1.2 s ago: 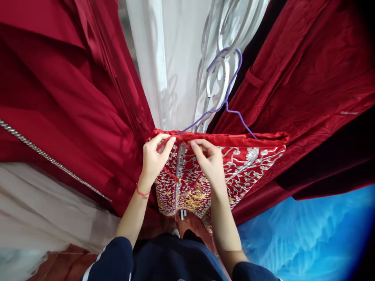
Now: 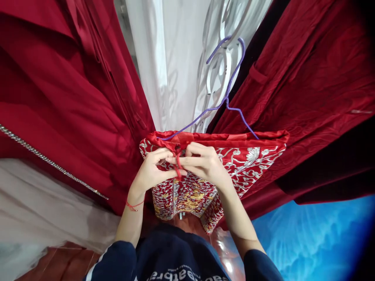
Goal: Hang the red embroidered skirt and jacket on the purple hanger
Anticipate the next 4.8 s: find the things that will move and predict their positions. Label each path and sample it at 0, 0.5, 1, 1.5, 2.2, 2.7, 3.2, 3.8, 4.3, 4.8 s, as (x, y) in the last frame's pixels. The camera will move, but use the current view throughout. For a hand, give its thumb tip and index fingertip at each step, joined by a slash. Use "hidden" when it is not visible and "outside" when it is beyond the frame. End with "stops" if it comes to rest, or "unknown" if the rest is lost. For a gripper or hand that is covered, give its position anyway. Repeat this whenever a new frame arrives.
left hand: (185, 175)/(176, 166) (179, 162)/(178, 163) (178, 159)/(179, 160) (182, 167)/(178, 164) (181, 155)/(176, 157) (163, 141)/(163, 144) (161, 141)/(162, 146) (157, 139)/(159, 151) (163, 143)/(161, 144) (165, 151)/(161, 151)
right hand: (179, 163)/(174, 163) (190, 155)/(187, 155) (183, 155)/(175, 152) (194, 162)/(186, 159) (180, 153)/(177, 150) (191, 143)/(191, 143) (196, 142)/(195, 143) (196, 143)/(198, 146) (190, 141)/(195, 146) (188, 142)/(193, 140)

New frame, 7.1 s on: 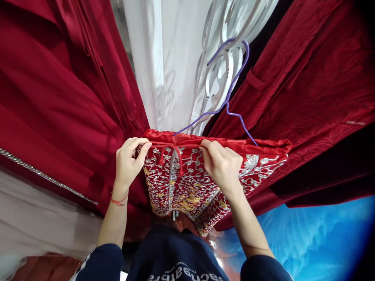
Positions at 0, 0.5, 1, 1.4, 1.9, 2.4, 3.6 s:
red embroidered skirt: (196, 181) (200, 178) (197, 179) (201, 182) (201, 185) (221, 195) (213, 204)
left hand: (151, 144)/(151, 146) (149, 139)/(150, 132) (146, 135)/(145, 134) (154, 136)/(153, 128) (150, 135)/(147, 134) (178, 144)/(168, 138) (153, 148)/(152, 145)
right hand: (201, 148)/(198, 144) (280, 153)/(289, 139) (278, 143)/(280, 144) (271, 145)/(277, 142) (269, 149)/(285, 150) (282, 150)/(291, 148) (191, 147)/(187, 149)

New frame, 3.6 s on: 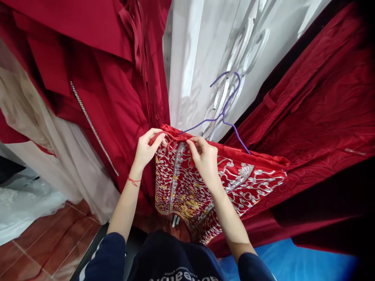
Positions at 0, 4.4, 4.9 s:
red embroidered skirt: (196, 187) (205, 188) (205, 188)

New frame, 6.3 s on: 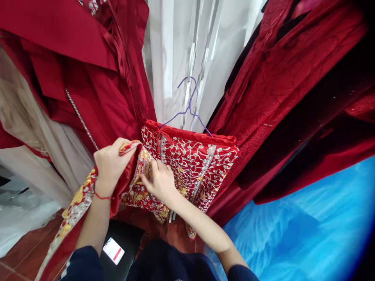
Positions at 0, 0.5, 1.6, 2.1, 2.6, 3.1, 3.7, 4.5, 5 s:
red embroidered skirt: (186, 168) (185, 179) (169, 161) stops
red and gold embroidered jacket: (120, 183) (107, 164) (158, 127) (166, 120) (156, 119) (137, 152) (129, 152) (120, 146) (159, 152)
left hand: (133, 146)/(128, 146) (104, 110)/(92, 111) (174, 123)/(166, 120) (184, 104)/(176, 107) (166, 104)/(157, 104) (143, 130)/(146, 128) (144, 127)/(143, 127) (122, 120)/(122, 118) (159, 132)/(154, 120)
right hand: (144, 175)/(151, 166) (146, 129)/(156, 129) (203, 101)/(201, 110) unknown

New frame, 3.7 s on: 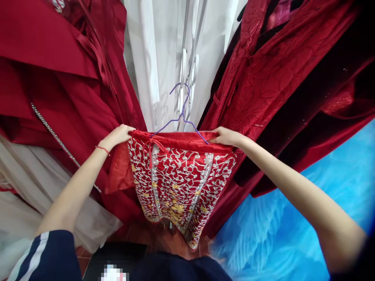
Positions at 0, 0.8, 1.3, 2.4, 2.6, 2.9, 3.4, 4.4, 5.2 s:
red and gold embroidered jacket: (122, 168) (113, 166) (157, 164) (158, 171) (159, 171) (174, 175) stops
left hand: (134, 137)/(133, 136) (112, 136)/(110, 133) (154, 142)/(147, 130) (149, 141)/(131, 141) (152, 142)/(137, 141) (154, 146)/(139, 145) (149, 145)/(138, 147) (127, 151)/(126, 149) (118, 154)/(116, 150)
right hand: (207, 142)/(208, 140) (227, 145)/(226, 145) (230, 138)/(232, 146) (255, 156)/(254, 154) (246, 166)/(245, 168) (194, 174)/(192, 173) (184, 178)/(184, 174) (223, 165)/(220, 161) (239, 215)/(240, 211)

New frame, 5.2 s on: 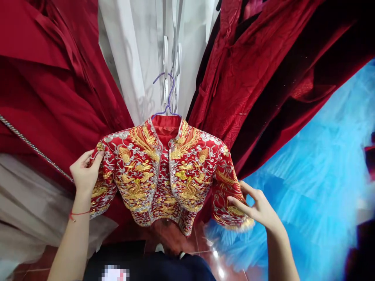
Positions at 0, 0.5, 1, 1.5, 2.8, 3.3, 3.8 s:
red and gold embroidered jacket: (164, 165) (168, 160) (171, 157) stops
left hand: (105, 152)/(101, 149) (120, 165)/(118, 157) (139, 186)/(135, 181) (157, 192)/(157, 192) (170, 202)/(171, 201) (166, 198)/(166, 198) (165, 204)/(163, 206)
right hand: (228, 196)/(229, 193) (227, 176)/(233, 172) (174, 190)/(174, 192) (174, 197)/(175, 196) (169, 208)/(170, 210) (164, 208)/(166, 213) (166, 206)/(167, 211)

